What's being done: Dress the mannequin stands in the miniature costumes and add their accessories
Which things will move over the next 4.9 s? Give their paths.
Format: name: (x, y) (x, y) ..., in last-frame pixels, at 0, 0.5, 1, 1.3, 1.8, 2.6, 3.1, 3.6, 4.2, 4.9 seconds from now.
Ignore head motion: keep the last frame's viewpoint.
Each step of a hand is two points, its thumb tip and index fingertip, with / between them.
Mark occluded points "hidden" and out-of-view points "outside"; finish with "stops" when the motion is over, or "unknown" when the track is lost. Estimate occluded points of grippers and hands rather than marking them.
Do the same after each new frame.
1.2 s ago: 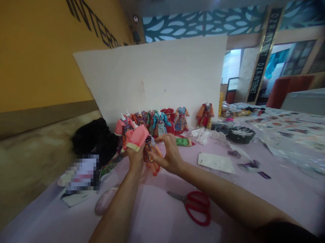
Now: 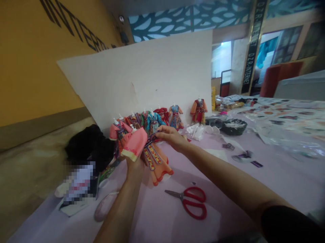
pink and orange miniature costume on a mannequin: (145, 149) (154, 175) (198, 226) (195, 229) (193, 228) (206, 228) (206, 226) (205, 225) (203, 223) (202, 221)
right hand: (155, 135)/(158, 134) (163, 152)/(163, 148) (192, 208)/(192, 205) (191, 210)/(189, 204) (185, 212)/(183, 200) (191, 216)/(186, 193) (191, 216)/(173, 196) (187, 215)/(171, 197) (190, 213)/(176, 197) (193, 200)/(176, 197)

